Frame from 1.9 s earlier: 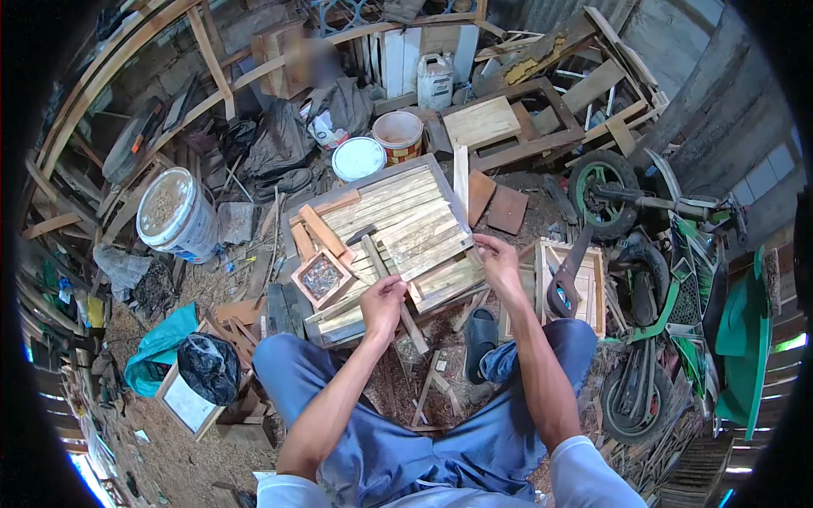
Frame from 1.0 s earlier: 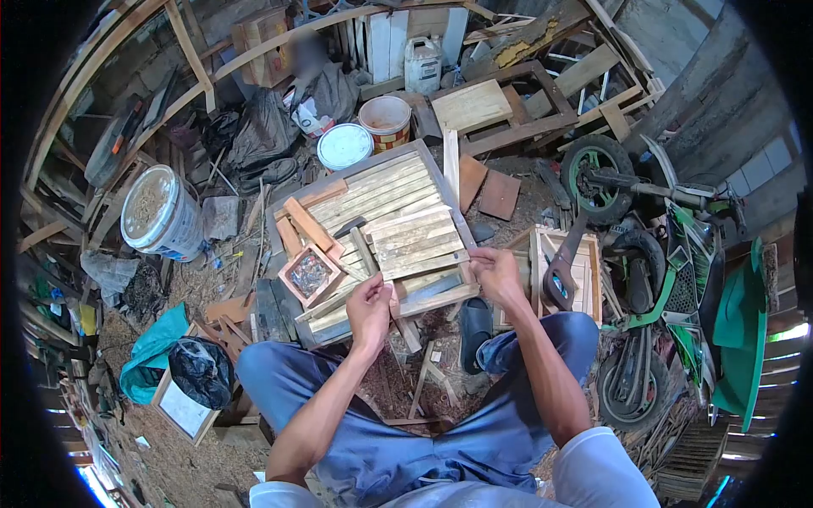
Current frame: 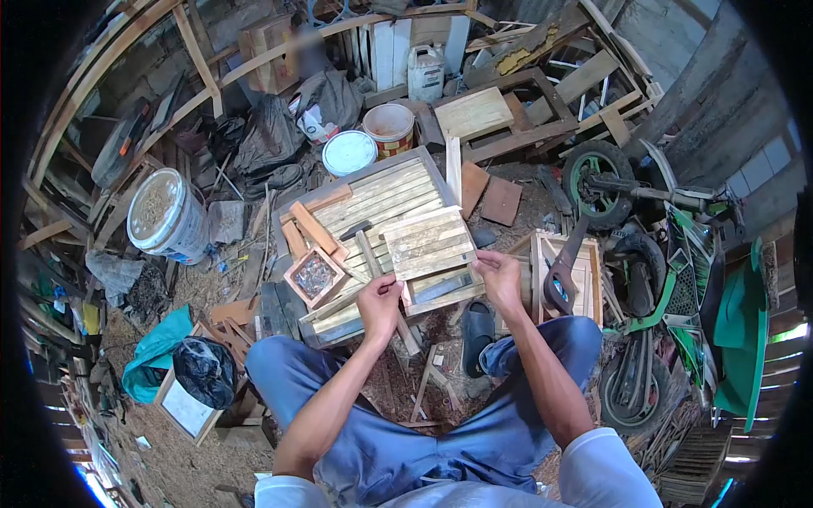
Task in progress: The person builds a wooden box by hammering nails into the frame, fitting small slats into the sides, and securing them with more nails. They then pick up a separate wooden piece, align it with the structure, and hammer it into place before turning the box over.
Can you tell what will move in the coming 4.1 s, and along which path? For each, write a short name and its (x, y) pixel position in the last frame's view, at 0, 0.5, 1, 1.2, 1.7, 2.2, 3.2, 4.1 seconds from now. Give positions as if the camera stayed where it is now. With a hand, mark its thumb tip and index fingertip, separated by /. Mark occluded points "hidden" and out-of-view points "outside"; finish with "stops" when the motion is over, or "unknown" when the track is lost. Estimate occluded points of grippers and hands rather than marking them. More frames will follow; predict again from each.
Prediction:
left hand: (400, 282)/(396, 276) (396, 284)/(393, 279) (397, 288)/(393, 282) (398, 288)/(393, 281) (399, 287)/(394, 279) (398, 286)/(393, 279) (398, 286)/(394, 279) (408, 297)/(391, 272)

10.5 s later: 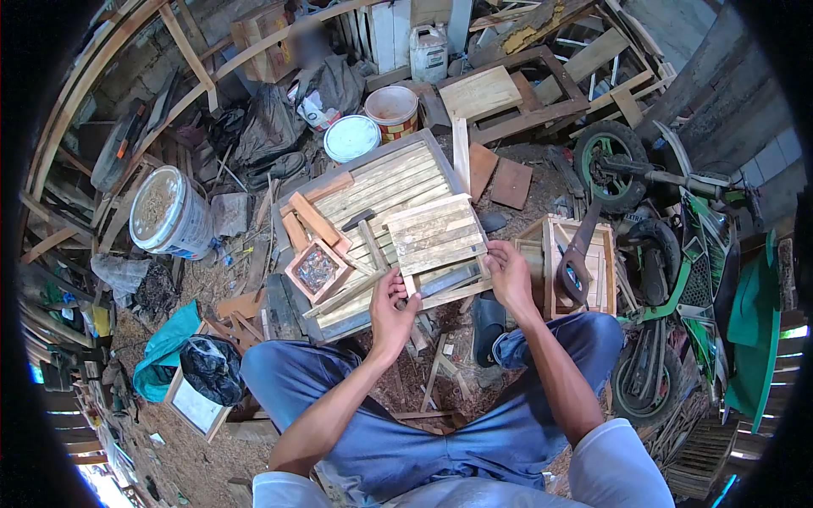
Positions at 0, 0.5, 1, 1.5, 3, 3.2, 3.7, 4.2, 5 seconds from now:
left hand: (418, 298)/(398, 269) (417, 297)/(399, 269) (418, 296)/(400, 270) (416, 298)/(399, 269) (416, 295)/(398, 270) (417, 296)/(400, 271) (417, 297)/(400, 272) (416, 297)/(399, 271) (346, 303)/(339, 287)
right hand: (487, 259)/(488, 246) (486, 259)/(489, 245) (486, 259)/(488, 245) (487, 258)/(488, 245) (481, 262)/(487, 244) (480, 263)/(486, 242) (483, 254)/(481, 236) (489, 250)/(480, 235) (399, 308)/(402, 300)

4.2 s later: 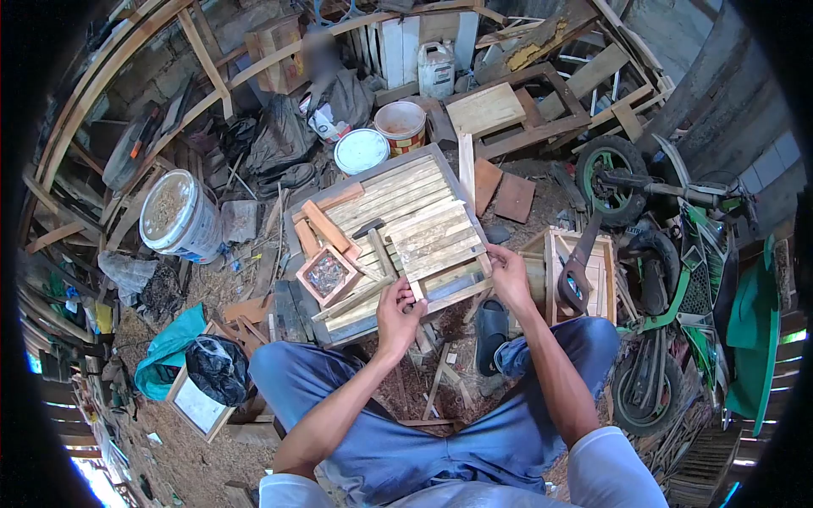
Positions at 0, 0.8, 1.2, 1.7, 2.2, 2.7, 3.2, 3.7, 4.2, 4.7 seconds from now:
wooden-handled hammer: (389, 269) (389, 269) (393, 274) (403, 262) (387, 251) (402, 235) (409, 228) (405, 257) (405, 261) (385, 309)
small metal nail: hidden hidden hidden hidden hidden hidden hidden (374, 296) (372, 315) (324, 334)
left hand: (423, 302)/(407, 277) (356, 306)/(350, 290) (354, 301)/(357, 288) (352, 306)/(357, 295) (323, 279)/(321, 275) (330, 275)/(329, 269) (323, 270)/(320, 263) (364, 290)/(367, 283) (368, 320)/(366, 313) (322, 338)/(319, 329)
right hand: (493, 258)/(484, 245) (406, 311)/(410, 303) (404, 323)/(403, 314) (401, 290)/(412, 278) (373, 283)/(384, 279) (387, 278)/(392, 279) (400, 273)/(397, 271) (380, 300)/(396, 289) (377, 314)/(390, 298) (365, 349)/(366, 335)

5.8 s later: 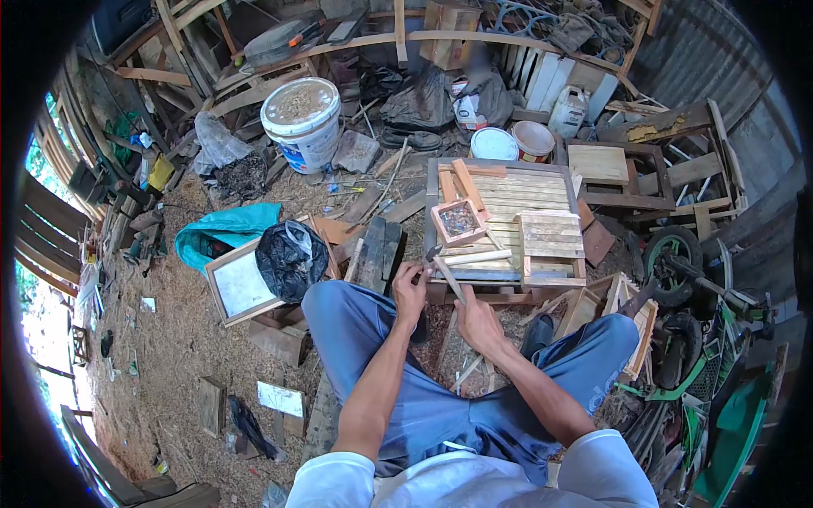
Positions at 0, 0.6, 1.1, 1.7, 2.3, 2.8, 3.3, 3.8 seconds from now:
wooden-handled hammer: (453, 284) (454, 283) (452, 286) (495, 264) (531, 272) (550, 268) (545, 269) (477, 287)
small metal nail: (427, 269) (428, 268) (425, 268) (454, 269) (518, 283) (538, 280) (532, 281) (430, 268)
left hand: (426, 273)/(423, 268) (428, 273)/(423, 269) (427, 272)/(423, 268) (452, 273)/(452, 267) (514, 288)/(518, 281) (537, 282)/(539, 277) (530, 283)/(532, 277) (428, 268)/(426, 265)
right hand: (458, 303)/(463, 293) (459, 303)/(464, 290) (458, 304)/(463, 293) (486, 281)/(488, 278) (521, 286)/(519, 285) (545, 283)/(541, 283) (538, 282)/(536, 279) (480, 303)/(483, 299)

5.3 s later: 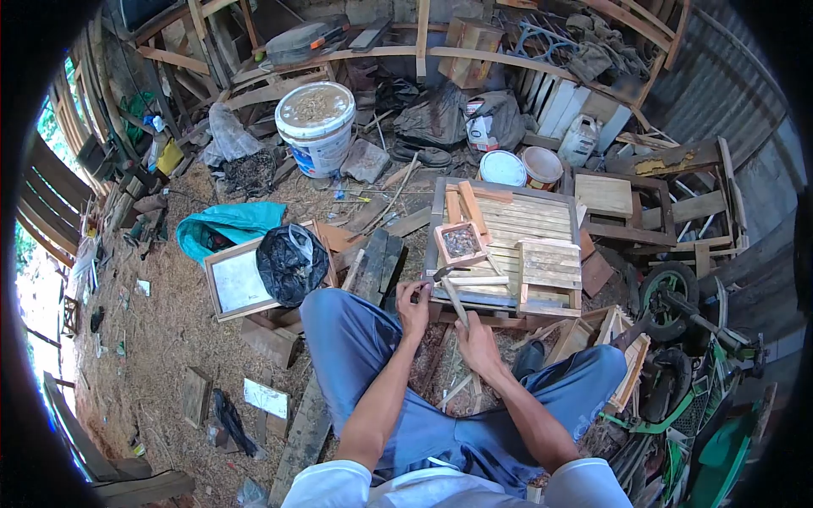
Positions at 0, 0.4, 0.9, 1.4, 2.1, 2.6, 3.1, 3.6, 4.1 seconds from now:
wooden-handled hammer: (457, 306) (455, 306) (454, 305) (451, 306) (453, 304) (451, 307) (452, 303) (495, 290) (531, 294)
small metal nail: (427, 283) (427, 285) (427, 285) (426, 285) (426, 286) (427, 285) (427, 285) (462, 292) (518, 305)
left hand: (427, 287)/(424, 282) (427, 290)/(423, 285) (427, 290)/(423, 285) (427, 289)/(423, 284) (428, 290)/(423, 286) (427, 288)/(423, 284) (427, 291)/(423, 285) (460, 298)/(460, 293) (514, 308)/(515, 302)
right hand: (459, 323)/(466, 321) (456, 322)/(463, 322) (454, 322)/(463, 321) (453, 321)/(461, 321) (454, 322)/(461, 320) (454, 323)/(462, 322) (453, 321)/(461, 320) (486, 304)/(490, 303) (526, 305)/(523, 303)

